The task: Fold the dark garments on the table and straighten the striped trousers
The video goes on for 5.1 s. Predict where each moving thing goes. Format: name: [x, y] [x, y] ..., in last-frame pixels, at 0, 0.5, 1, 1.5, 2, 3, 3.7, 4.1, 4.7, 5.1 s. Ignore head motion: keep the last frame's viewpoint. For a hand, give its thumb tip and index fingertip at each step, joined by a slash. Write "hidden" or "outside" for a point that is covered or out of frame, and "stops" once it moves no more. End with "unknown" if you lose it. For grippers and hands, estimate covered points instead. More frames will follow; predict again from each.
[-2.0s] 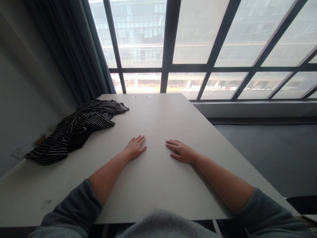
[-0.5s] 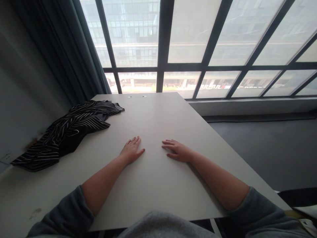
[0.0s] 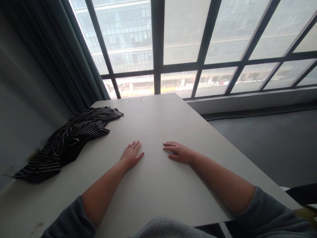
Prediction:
black garment with white stripes: [69, 136] [69, 136] [69, 136] [69, 136] [69, 136] [69, 136] [69, 136] [69, 136] [71, 134] [80, 127]
left hand: [142, 153]/[141, 144] [142, 153]/[141, 144] [142, 153]/[142, 144] [142, 153]/[141, 144] [142, 153]/[142, 145] [143, 153]/[142, 144] [127, 154]/[129, 145] [96, 141]/[96, 136] [60, 154]/[46, 155] [63, 146]/[58, 144]

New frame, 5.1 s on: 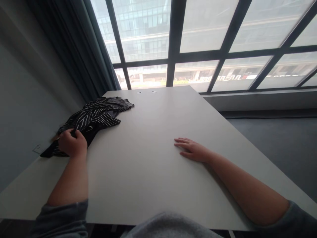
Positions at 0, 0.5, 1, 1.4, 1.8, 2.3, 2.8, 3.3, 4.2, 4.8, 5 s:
black garment with white stripes: [94, 116] [115, 124] [133, 133] [133, 133] [137, 135] [135, 136] [137, 137] [139, 136] [139, 136] stops
left hand: [79, 132]/[74, 130] [136, 140]/[137, 138] [143, 157]/[148, 148] [141, 155]/[143, 149] [156, 153]/[156, 148] [157, 159]/[157, 154] [151, 152]/[154, 147] [153, 154]/[152, 150] [147, 156]/[151, 151] [148, 147]/[149, 145] [145, 148]/[146, 143]
right hand: [181, 153]/[174, 145] [181, 153]/[174, 145] [180, 154]/[174, 145] [175, 154]/[170, 147] [162, 154]/[158, 146] [164, 154]/[159, 153] [170, 144]/[170, 140] [177, 141]/[174, 142] [179, 139]/[175, 140] [181, 137]/[177, 136] [181, 137]/[179, 140]

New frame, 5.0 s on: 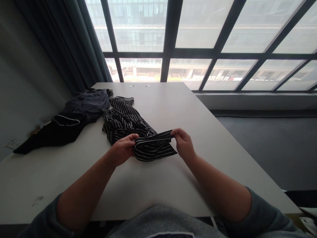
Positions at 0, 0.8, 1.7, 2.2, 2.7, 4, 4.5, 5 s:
left hand: [137, 143]/[138, 138] [140, 143]/[139, 138] [143, 148]/[139, 142] [145, 143]/[140, 139] [134, 137]/[133, 126] [139, 148]/[134, 152] [133, 138]/[137, 138] [133, 140]/[137, 139]
right hand: [173, 133]/[171, 135] [165, 139]/[163, 134] [163, 141]/[159, 141] [150, 157]/[150, 152] [154, 153]/[152, 151] [167, 140]/[165, 144] [168, 142]/[167, 147] [166, 144]/[158, 133]

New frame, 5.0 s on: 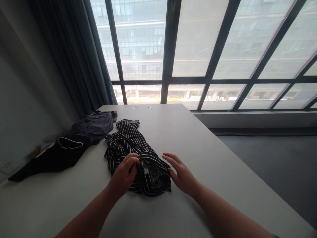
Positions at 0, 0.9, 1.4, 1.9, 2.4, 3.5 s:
black garment with white stripes: [134, 152] [133, 154] [132, 156] [132, 155] [134, 155] [156, 160]
left hand: [136, 165]/[140, 165] [137, 171]/[141, 169] [145, 166]/[145, 167] [140, 170]/[142, 169] [136, 158]/[134, 155] [110, 140]/[116, 136]
right hand: [170, 170]/[161, 158] [169, 173]/[163, 171] [172, 166]/[168, 165] [176, 167]/[173, 164] [165, 179]/[160, 168] [200, 153]/[203, 155]

